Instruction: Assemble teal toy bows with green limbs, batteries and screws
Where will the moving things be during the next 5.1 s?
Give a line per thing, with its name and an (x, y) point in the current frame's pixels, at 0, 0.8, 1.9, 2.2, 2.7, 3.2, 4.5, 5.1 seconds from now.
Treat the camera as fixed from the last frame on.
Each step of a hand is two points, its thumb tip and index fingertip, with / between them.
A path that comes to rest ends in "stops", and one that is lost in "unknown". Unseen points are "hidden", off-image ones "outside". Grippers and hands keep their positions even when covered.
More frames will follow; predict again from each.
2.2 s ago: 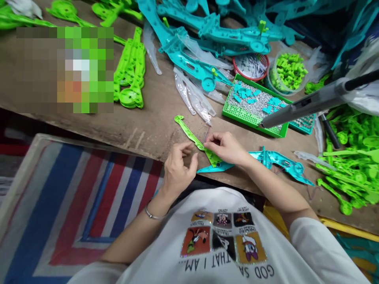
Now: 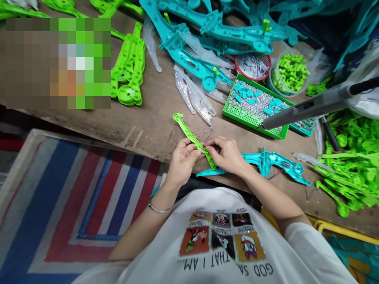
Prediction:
thin dark red bowstring: (209, 136) (208, 142) (215, 152) (214, 152) (214, 152) (216, 152) (226, 154) (227, 154)
left hand: (204, 150)/(197, 140) (207, 149)/(194, 138) (211, 174)/(216, 156) (213, 177)/(215, 156) (213, 181)/(215, 157) (218, 176)/(217, 156) (218, 169)/(217, 159) (225, 172)/(230, 157)
right hand: (208, 147)/(205, 148) (216, 160)/(211, 159) (221, 158)/(215, 157) (222, 159)/(216, 157) (221, 158)/(216, 159) (227, 159)/(220, 154) (240, 158)/(231, 158) (239, 158)/(233, 157)

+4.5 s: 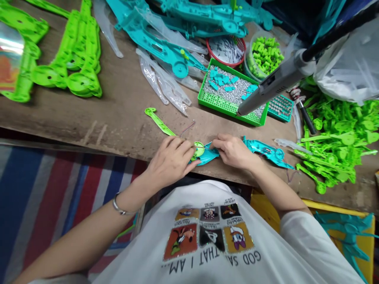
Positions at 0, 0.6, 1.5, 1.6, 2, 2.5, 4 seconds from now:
left hand: (197, 161)/(195, 151) (205, 164)/(209, 147) (203, 165)/(211, 147) (204, 166)/(212, 147) (202, 166)/(212, 148) (199, 165)/(209, 149) (199, 166)/(209, 149)
right hand: (220, 148)/(211, 149) (219, 148)/(213, 147) (216, 146)/(216, 149) (216, 146)/(216, 149) (216, 146)/(216, 148) (215, 146)/(218, 149) (230, 144)/(229, 145)

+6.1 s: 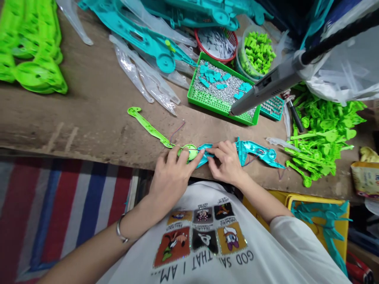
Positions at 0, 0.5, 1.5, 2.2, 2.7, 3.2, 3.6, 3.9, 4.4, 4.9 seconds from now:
thin dark red bowstring: (198, 149) (193, 147) (188, 149) (185, 149) (188, 149) (188, 148) (187, 149) (187, 149) (186, 149) hidden
left hand: (188, 167)/(204, 151) (193, 172)/(195, 152) (177, 164)/(177, 148) (176, 163)/(179, 147) stops
right hand: (209, 158)/(206, 152) (193, 136)/(177, 130) (157, 132)/(147, 134) (152, 132)/(147, 131) (159, 126)/(152, 128) (156, 126)/(150, 129) (156, 124)/(147, 125) (152, 127)/(141, 129) (154, 127)/(141, 124) (154, 126)/(139, 118)

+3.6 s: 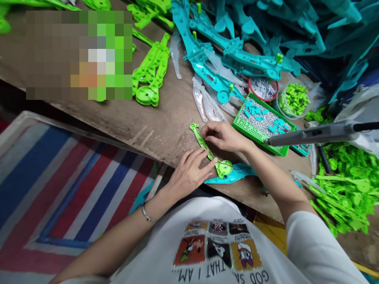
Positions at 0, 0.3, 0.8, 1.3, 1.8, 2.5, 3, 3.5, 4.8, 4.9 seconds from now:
green bow limb half with hollow side: (208, 151) (208, 151) (208, 151) (207, 152) (208, 152) (208, 152) (201, 146) (209, 153) stops
clear plastic blade: hidden hidden hidden hidden hidden (214, 109) (214, 109) (216, 112) (197, 149) (202, 149)
left hand: (208, 172)/(216, 161) (209, 172)/(216, 161) (209, 171)/(216, 160) (209, 172)/(216, 161) (209, 171)/(215, 161) (209, 172)/(215, 161) (206, 172)/(211, 165) (205, 170)/(217, 160) (205, 154)/(194, 148) (211, 158)/(198, 151)
right hand: (207, 139)/(202, 139) (204, 140)/(196, 141) (204, 140)/(196, 136) (205, 140)/(197, 132) (203, 138)/(197, 134) (205, 141)/(194, 133) (200, 150)/(196, 143) (225, 120)/(219, 120) (226, 149)/(220, 147) (226, 151)/(219, 148)

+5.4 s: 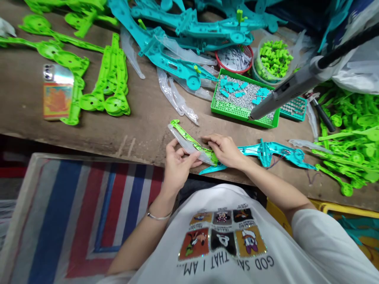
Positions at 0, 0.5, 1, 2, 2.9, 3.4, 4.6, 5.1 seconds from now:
green bow limb cover half: (120, 81) (120, 81) (120, 81) (113, 81) (165, 117) (207, 104) (192, 143) (194, 145)
left hand: (200, 153)/(182, 140) (201, 153)/(173, 133) (192, 144)/(179, 127) (114, 88)/(96, 85) (182, 137)/(184, 131) (177, 121)/(166, 107) (166, 119)/(167, 112) (176, 121)/(169, 112)
right hand: (210, 143)/(200, 139) (201, 155)/(196, 143) (201, 158)/(194, 145) (202, 156)/(195, 144) (187, 150)/(174, 127) (216, 128)/(208, 107) (201, 153)/(195, 144) (196, 151)/(195, 146)

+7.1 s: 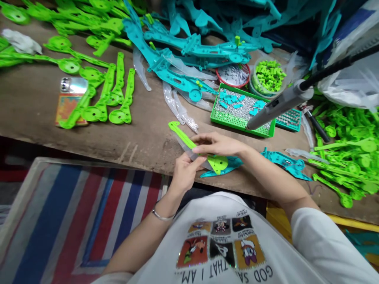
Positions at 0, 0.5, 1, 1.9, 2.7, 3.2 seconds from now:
green bow limb cover half: (196, 148) (198, 144) (203, 142) stops
clear plastic blade: (190, 152) (193, 149) (198, 147) (203, 148) stops
teal toy bow body: (266, 157) (268, 157) (268, 153) (271, 151) (267, 147) (267, 147)
gray hanging electric screwdriver: (279, 106) (279, 106) (279, 106) (279, 106) (288, 93) (278, 101)
left hand: (207, 156)/(205, 152) (209, 152)/(205, 151) (227, 165)/(218, 154) (209, 142)/(197, 138) (181, 109)/(182, 104) (182, 123)/(180, 108)
right hand: (195, 153)/(191, 149) (219, 166)/(216, 161) (222, 162)/(218, 157) (230, 149)/(232, 147) (259, 96)/(269, 80) (254, 99)/(255, 95)

